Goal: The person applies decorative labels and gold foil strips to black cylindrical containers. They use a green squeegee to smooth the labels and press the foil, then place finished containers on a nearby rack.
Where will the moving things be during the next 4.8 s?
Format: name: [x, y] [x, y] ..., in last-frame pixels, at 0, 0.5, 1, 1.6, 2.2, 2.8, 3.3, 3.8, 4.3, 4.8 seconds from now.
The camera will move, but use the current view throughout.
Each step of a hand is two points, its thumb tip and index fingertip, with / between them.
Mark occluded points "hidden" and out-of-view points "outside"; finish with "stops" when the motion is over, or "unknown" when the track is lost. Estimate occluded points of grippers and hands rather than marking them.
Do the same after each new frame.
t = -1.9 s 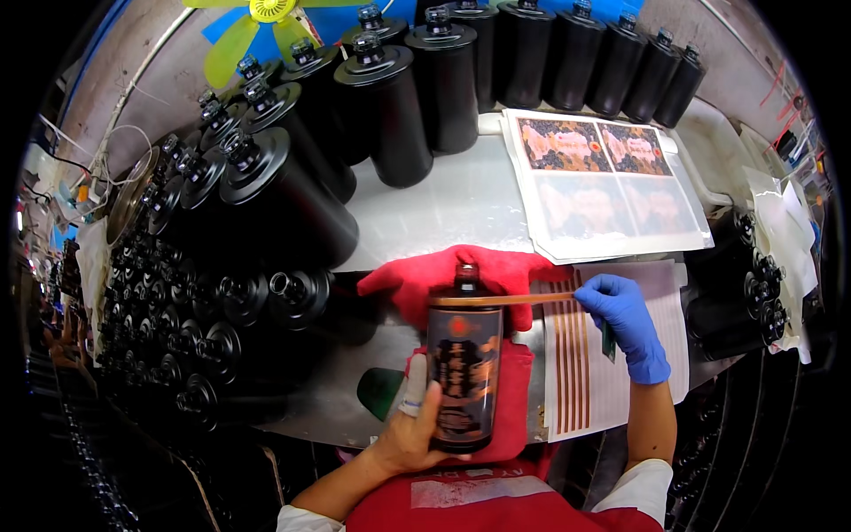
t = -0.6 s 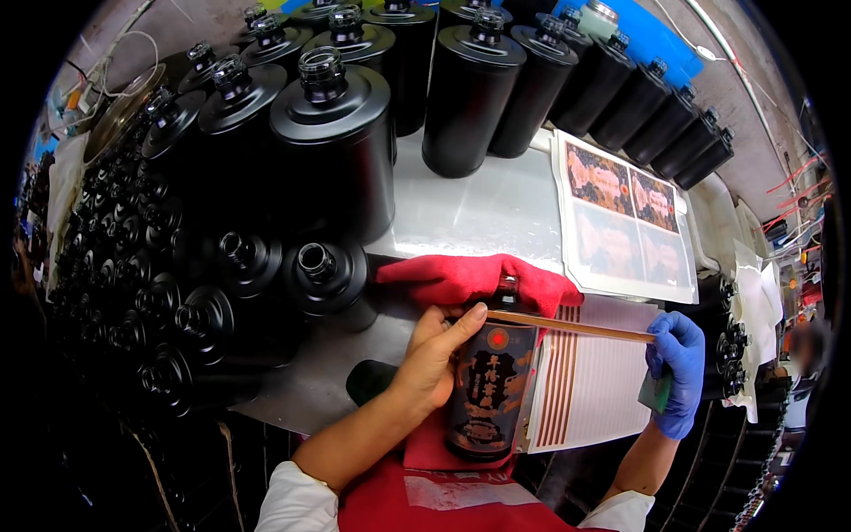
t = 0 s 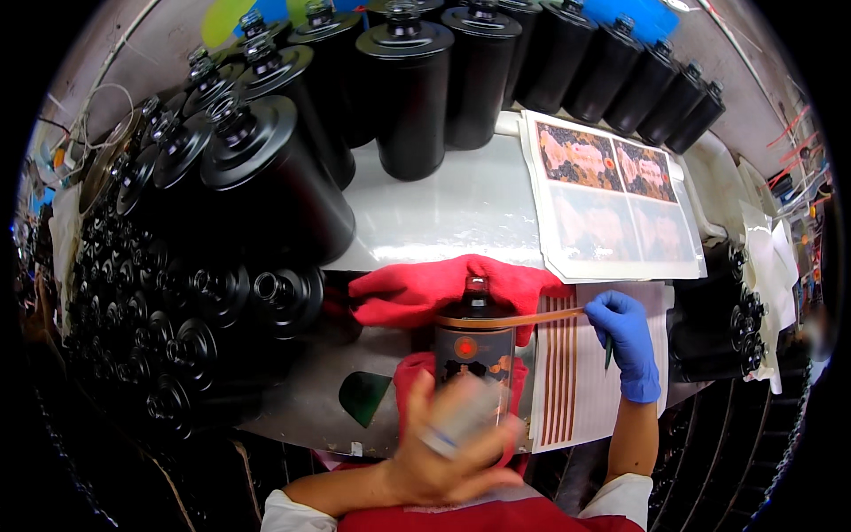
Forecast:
black cylindrical bottle: [475, 372] [461, 386] [464, 380] [465, 387] [462, 382] [465, 387] [463, 388] [465, 388] [460, 386] [456, 376]
gold foil strip: [508, 322] [480, 319] [497, 325] [480, 323] [471, 323] [478, 322] [471, 322] [473, 323] [466, 318] [456, 313]
green squeegee: [609, 351] [571, 369] [600, 397] [563, 375] [543, 380] [536, 411] [565, 385] [588, 362] [525, 344] [511, 332]
left hand: [514, 468]/[512, 420] [448, 478]/[428, 409] [492, 463]/[503, 417] [469, 485]/[458, 409] [479, 466]/[487, 418] [455, 303]/[417, 248] [469, 317]/[424, 248] [509, 476]/[466, 389] [464, 470]/[434, 392] [479, 458]/[485, 409]
right hand: [590, 306]/[593, 316] [542, 317]/[546, 325] [574, 340]/[581, 345] [532, 322]/[536, 330] [513, 321]/[516, 327] [506, 359]/[509, 362] [501, 358]/[503, 363] [596, 349]/[593, 321] [529, 333]/[546, 301] [515, 324]/[529, 293]

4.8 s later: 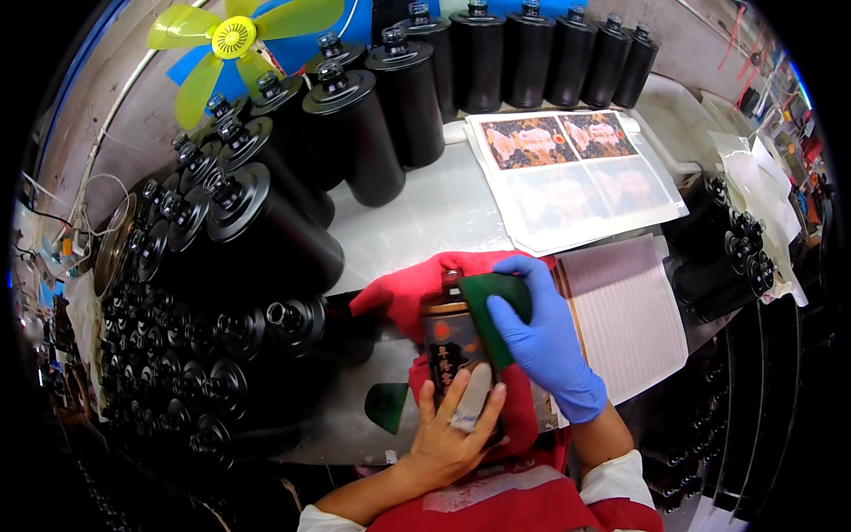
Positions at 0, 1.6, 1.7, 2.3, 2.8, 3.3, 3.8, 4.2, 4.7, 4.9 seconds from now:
gold foil strip: [447, 309] [451, 295] [451, 294] [459, 285] [458, 294] stops
gold foil strip: [584, 346] [584, 346] [584, 346] [593, 372] [562, 454] [534, 417] [535, 415] [544, 417] [516, 421] [516, 422]
green squeegee: [495, 311] [599, 437] [592, 443] [617, 462] [663, 482] [637, 419] [635, 415] [646, 418] [623, 397] [622, 393]
left hand: [505, 441]/[495, 391] [477, 432]/[433, 380] [477, 432]/[433, 380] [480, 442]/[425, 376] [490, 487]/[484, 488] [449, 445]/[441, 443] [450, 442]/[441, 440] [461, 440]/[440, 438] stops
right hand: [496, 303]/[502, 273] [607, 393]/[603, 412] [601, 399]/[598, 417] [614, 426]/[617, 425] [639, 445]/[645, 441] [620, 385]/[620, 393] [619, 381]/[618, 389] [630, 383]/[631, 390] [618, 360]/[619, 365] [641, 376]/[632, 360]

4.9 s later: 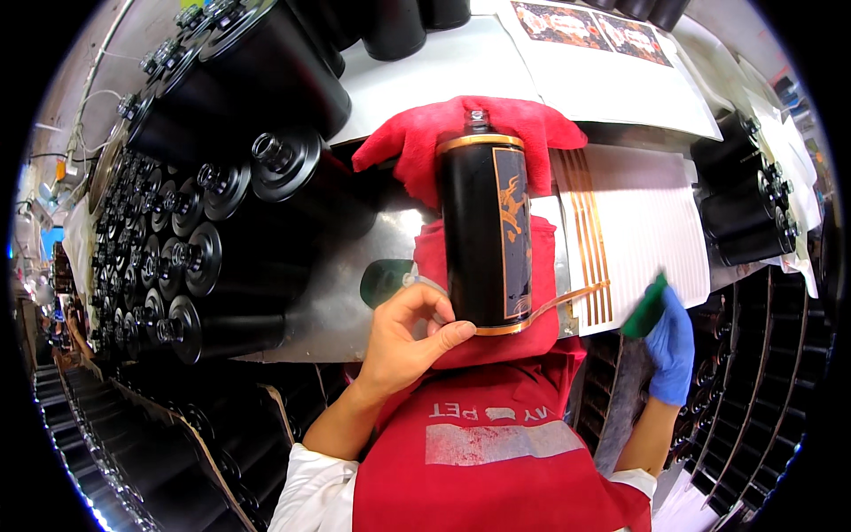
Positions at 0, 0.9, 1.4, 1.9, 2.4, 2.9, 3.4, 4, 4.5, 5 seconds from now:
black cylindrical bottle: [485, 231] [482, 234] [489, 231] [494, 228] [504, 225] [506, 223] [500, 226] [489, 226] [473, 233] [480, 234]
gold foil strip: [535, 317] [506, 326] [512, 320] [500, 332] [514, 333] [509, 329] [509, 328] [507, 326] [466, 338] [473, 336]
green squeegee: [646, 309] [540, 347] [526, 352] [537, 352] [595, 364] [575, 355] [527, 365] [522, 350] [552, 342] [571, 342]
left hand: [466, 330]/[449, 318] [480, 333]/[443, 251] [492, 335]/[445, 245] [498, 330]/[494, 249] [508, 327]/[501, 241] [517, 329]/[502, 239] [510, 316]/[496, 232] [491, 319]/[487, 234] [457, 322]/[424, 244] [486, 331]/[438, 239]
right hand: [668, 291]/[658, 273] [538, 343]/[559, 313] [526, 357]/[548, 323] [537, 359]/[553, 333] [552, 329]/[550, 329] [549, 304]/[551, 303] [534, 364]/[546, 330] [533, 345]/[552, 326] [554, 341]/[575, 323] [583, 328]/[603, 306]

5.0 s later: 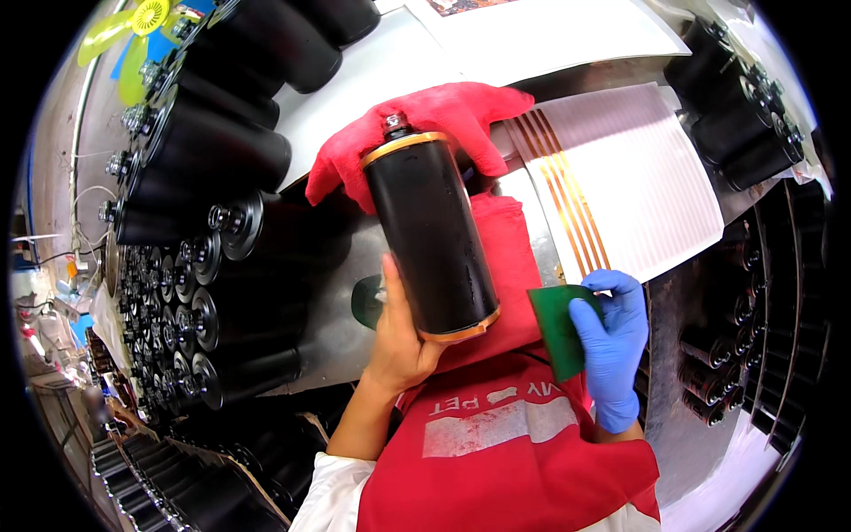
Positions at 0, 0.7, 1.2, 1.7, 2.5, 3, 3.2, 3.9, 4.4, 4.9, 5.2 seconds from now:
green squeegee: [561, 325] [509, 382] [512, 391] [548, 368] [565, 325] [568, 328] [561, 328] [563, 314] [546, 342] [539, 330] [548, 322]
left hand: [470, 329]/[394, 251] [457, 337]/[405, 246] [477, 345]/[416, 247] [471, 341]/[402, 239] [486, 332]/[410, 243] [480, 329]/[414, 237] [478, 316]/[409, 236] [484, 310]/[405, 225] [487, 323]/[410, 249] [458, 313]/[391, 256] [447, 324]/[391, 267]
right hand: [573, 307]/[591, 279] [489, 342]/[497, 317] [494, 333]/[501, 326] [531, 305]/[534, 303] [569, 329]/[585, 286] [571, 331]/[587, 291] [567, 330]/[581, 290] [568, 319]/[580, 280] [540, 345]/[550, 306] [528, 335]/[549, 296] [551, 316]/[567, 284]

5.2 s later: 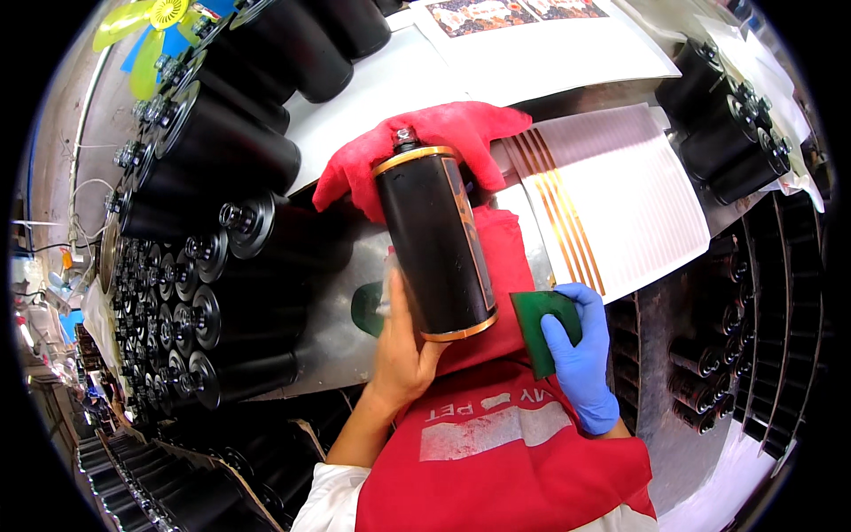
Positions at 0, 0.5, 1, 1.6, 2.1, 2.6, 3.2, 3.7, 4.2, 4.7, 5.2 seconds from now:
black cylindrical bottle: [433, 242] [430, 242] [445, 248] [690, 416] [672, 443] hidden hidden hidden hidden hidden hidden
black cylindrical bottle: [290, 234] [290, 234] [290, 234] [290, 234] [290, 234] [290, 234] [290, 245] [452, 265] [460, 247] [455, 250] [450, 244]
gold foil strip: [415, 154] [412, 159] [401, 164] [701, 421] hidden hidden hidden hidden hidden hidden hidden
gold foil strip: [461, 332] [442, 341] [464, 335] hidden hidden hidden hidden hidden hidden hidden hidden
green squeegee: [541, 327] [556, 268] [456, 146] [689, 471] [673, 455] [659, 425] [581, 301] [521, 327] [585, 42] [541, 16] [570, 52]
left hand: [444, 331]/[391, 275] [497, 343]/[519, 320] [391, 362]/[376, 344] [596, 527]/[617, 509] outside outside [256, 215]/[241, 218] [393, 173]/[390, 159] [463, 267]/[404, 212] [461, 266]/[399, 211] [446, 255]/[410, 199]
right hand: [544, 322]/[558, 291] [563, 251]/[563, 235] [412, 140]/[424, 129] [715, 434]/[711, 438] [691, 453]/[683, 461] [718, 371]/[715, 371] [562, 245]/[555, 239] [482, 308]/[483, 226] [536, 21]/outside outside outside

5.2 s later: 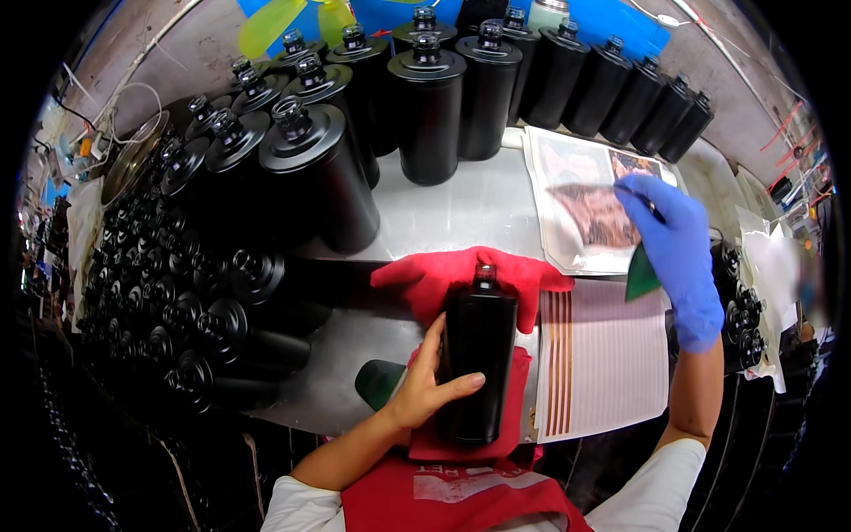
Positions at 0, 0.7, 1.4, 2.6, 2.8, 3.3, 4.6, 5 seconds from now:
green squeegee: [642, 273] outside [578, 473] [540, 386] [539, 386] [541, 394] [524, 472] [536, 458]
decorative printed label: [598, 215] [509, 510] [480, 439] [476, 369] stops
left hand: [480, 378]/[460, 312] [466, 416]/[430, 331] [438, 426]/[436, 419] [448, 311]/[448, 309] [450, 310]/[449, 308] [442, 337]/[442, 333] [438, 420]/[428, 424] [428, 414]/[412, 364]
right hand: [627, 200]/[629, 187] [543, 489]/[539, 476] [534, 428]/[538, 418] [521, 323]/[521, 325] [522, 321]/[521, 324] [522, 338]/[520, 336] [495, 423]/[505, 426] [522, 411]/[537, 383]

